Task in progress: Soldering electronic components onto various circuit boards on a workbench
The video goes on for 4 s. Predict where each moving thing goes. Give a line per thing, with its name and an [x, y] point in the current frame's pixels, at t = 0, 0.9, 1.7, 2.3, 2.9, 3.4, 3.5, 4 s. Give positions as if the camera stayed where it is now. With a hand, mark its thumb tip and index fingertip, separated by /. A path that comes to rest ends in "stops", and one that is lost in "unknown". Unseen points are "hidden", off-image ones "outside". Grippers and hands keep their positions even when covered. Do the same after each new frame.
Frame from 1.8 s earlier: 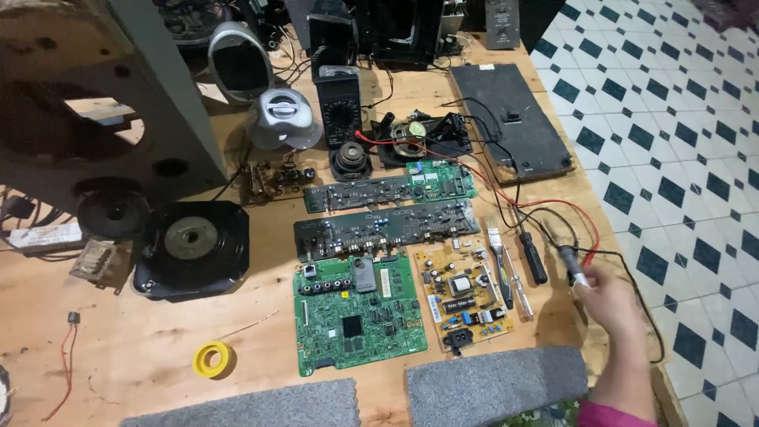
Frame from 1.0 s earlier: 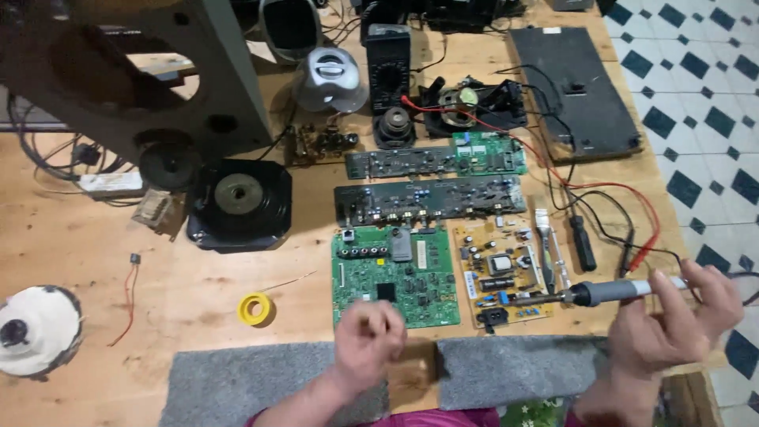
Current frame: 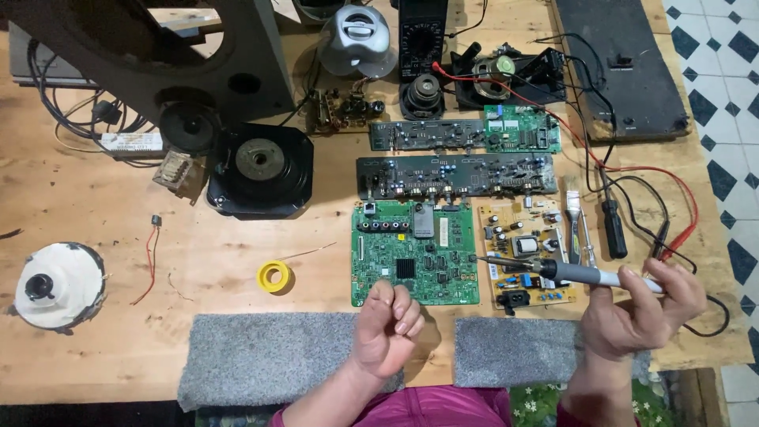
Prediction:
grey and white soldering iron: [584, 274] [582, 273] [570, 270] [470, 316] [485, 313] [481, 315] stops
left hand: [387, 305]/[387, 309] [414, 322]/[399, 310] [401, 314]/[385, 311] [449, 336]/[456, 314] [426, 362]/[460, 348] [385, 383]/[428, 349] [388, 384]/[431, 348] [392, 378]/[437, 354]
right hand: [610, 269]/[618, 273] [605, 264]/[616, 268] [590, 263]/[603, 263] [481, 315]/[488, 303] [477, 297]/[476, 305] [445, 326]/[457, 317] stops

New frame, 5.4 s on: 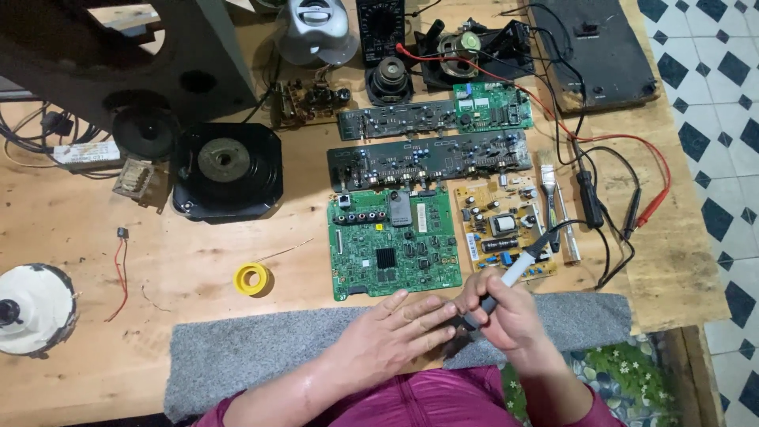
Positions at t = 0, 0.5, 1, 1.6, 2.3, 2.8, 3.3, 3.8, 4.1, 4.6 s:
grey and white soldering iron: [493, 299] [479, 299] [480, 301] [487, 308] [484, 303] [475, 310] [496, 306] [501, 315] [507, 315] [560, 291]
left hand: [429, 359]/[457, 328] [398, 339]/[443, 318] [411, 341]/[440, 318] [403, 305]/[457, 311] [433, 326]/[449, 292] [423, 313]/[426, 310] [429, 322]/[421, 319] [404, 308]/[402, 305] [378, 304]/[378, 299] [246, 276]/[235, 274]
right hand: [487, 277]/[480, 295] [464, 289]/[460, 292] [454, 301]/[452, 292] [459, 315]/[456, 302] [460, 301]/[467, 302] [449, 309]/[448, 297] [476, 302]/[475, 295] [482, 307]/[478, 300] [468, 323]/[466, 310] [506, 305]/[504, 293]

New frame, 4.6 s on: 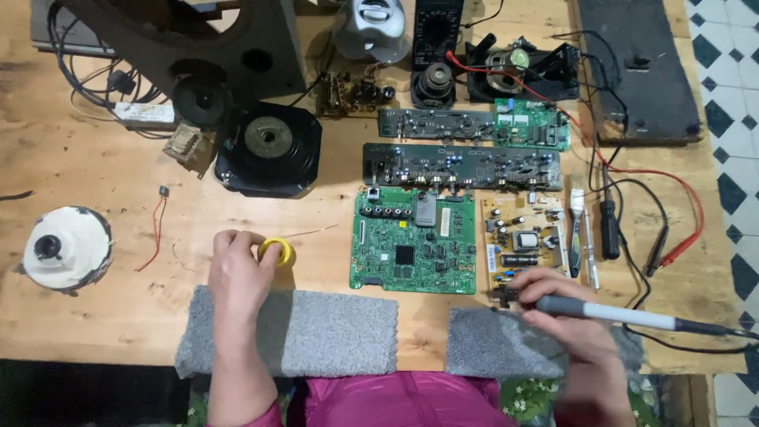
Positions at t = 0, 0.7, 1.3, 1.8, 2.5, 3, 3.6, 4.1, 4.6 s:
grey and white soldering iron: [579, 308] [627, 199] [510, 176] [508, 184] [518, 183] [531, 180] [538, 177] [572, 159] [474, 148]
yellow solder wire spool: [274, 251] [292, 201] [426, 171] [442, 187] [429, 183] [420, 180] [412, 177] [326, 138] [338, 142]
left hand: [272, 247]/[261, 244] [297, 207]/[279, 198] [425, 166]/[418, 150] [442, 178]/[441, 162] [426, 173]/[429, 156] [415, 171]/[419, 154] [408, 167]/[411, 150] [324, 136]/[321, 119] [338, 145]/[333, 128]
right hand: [521, 314]/[521, 302] [566, 196]/[572, 195] [462, 176]/[462, 153] [455, 175]/[460, 171] [473, 167]/[479, 173] [489, 163]/[493, 169] [496, 161]/[499, 165] [549, 129]/[547, 132] [462, 150]/[470, 131]

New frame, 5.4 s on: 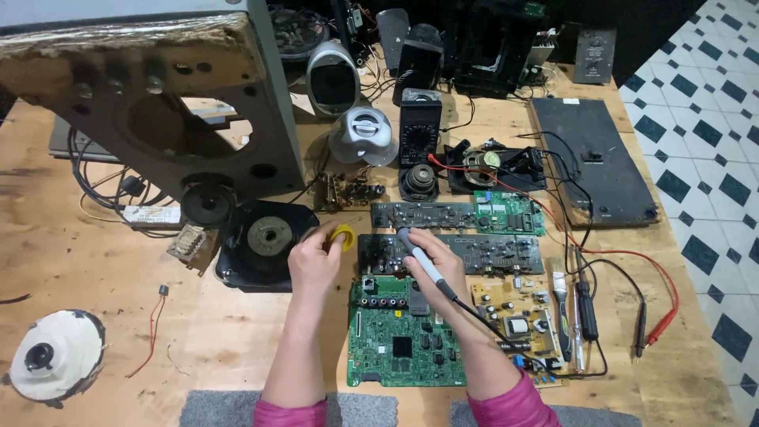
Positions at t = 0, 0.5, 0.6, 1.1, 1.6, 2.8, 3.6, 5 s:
grey and white soldering iron: [415, 249] [408, 252] [408, 253] [432, 244] [424, 245] [434, 247] stops
yellow solder wire spool: [342, 237] [344, 237] [344, 238] [344, 237] [344, 239] [350, 244] [352, 243] [368, 242]
left hand: [340, 241]/[337, 229] [341, 240]/[338, 227] [340, 239]/[338, 227] [343, 239]/[340, 228] [343, 241]/[340, 227] [348, 242]/[347, 236] [349, 238]/[347, 234] [368, 241]/[364, 232]
right hand: [407, 257]/[409, 234] [401, 261]/[402, 236] [401, 261]/[402, 236] [434, 245]/[426, 236] [421, 246]/[416, 235] [430, 243]/[434, 241] [425, 243]/[428, 239] [426, 242]/[429, 236]

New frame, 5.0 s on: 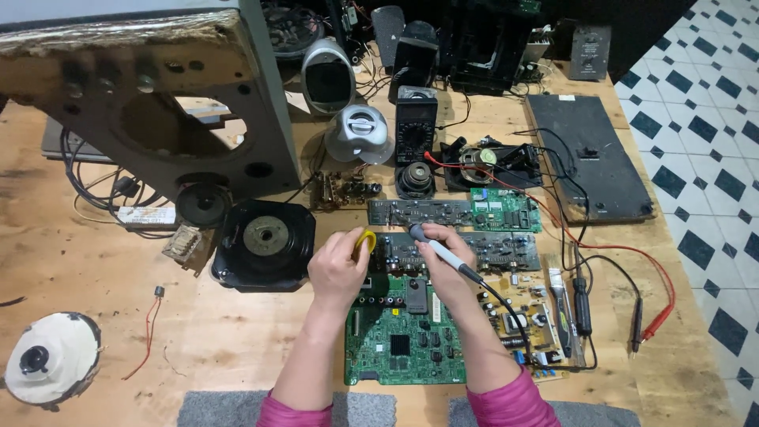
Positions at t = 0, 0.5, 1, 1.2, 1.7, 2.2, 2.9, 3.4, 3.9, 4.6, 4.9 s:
grey and white soldering iron: [429, 242] [435, 237] [439, 240] [464, 249] [746, 296] [578, 252] [467, 231] [453, 232] stops
yellow solder wire spool: [365, 241] [366, 239] [365, 238] [366, 239] [368, 242] [369, 240] [375, 231] stops
left hand: [365, 240]/[361, 231] [364, 237]/[360, 228] [364, 237]/[360, 229] [365, 236]/[360, 228] [362, 238]/[358, 227] [367, 235]/[364, 225] [371, 230]/[371, 218] stops
right hand: [423, 240]/[426, 234] [429, 236]/[431, 229] [434, 238]/[434, 229] [461, 251]/[460, 240] [758, 288]/[734, 285] [552, 252]/[579, 243] [457, 230]/[460, 222] [445, 233]/[447, 221] stops

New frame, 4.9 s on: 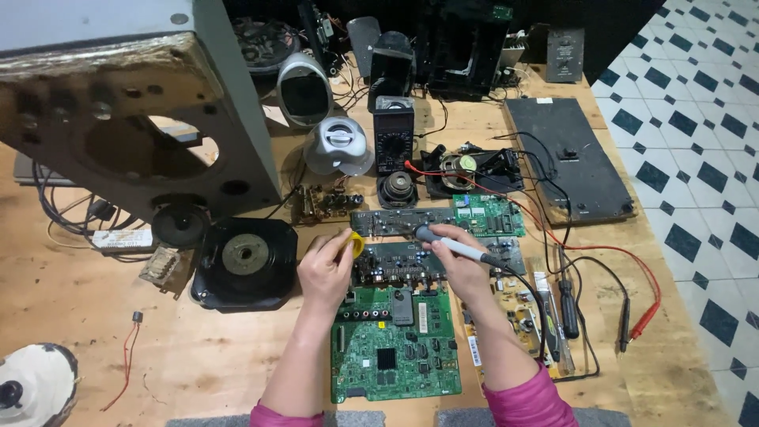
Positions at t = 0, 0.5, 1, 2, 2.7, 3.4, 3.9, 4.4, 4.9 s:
grey and white soldering iron: [438, 240] [440, 241] [442, 241] [444, 242] [441, 245] [429, 248] [426, 250] [454, 240] [450, 241]
yellow solder wire spool: [355, 244] [356, 247] [364, 249] [368, 248] [361, 249] [354, 249] [346, 249] [368, 252] [372, 247]
left hand: [351, 244]/[351, 233] [351, 243]/[353, 236] [360, 246]/[362, 239] [363, 247]/[366, 238] [357, 246]/[360, 239] [350, 245]/[352, 237] [341, 245]/[343, 238] [362, 248]/[364, 242] [368, 249]/[369, 239]
right hand: [432, 242]/[432, 231] [436, 241]/[435, 231] [437, 240]/[438, 233] [440, 240]/[442, 235] [434, 243]/[437, 240] [425, 250]/[425, 243] [420, 254]/[420, 245] [451, 237]/[452, 238] [443, 238]/[444, 236]

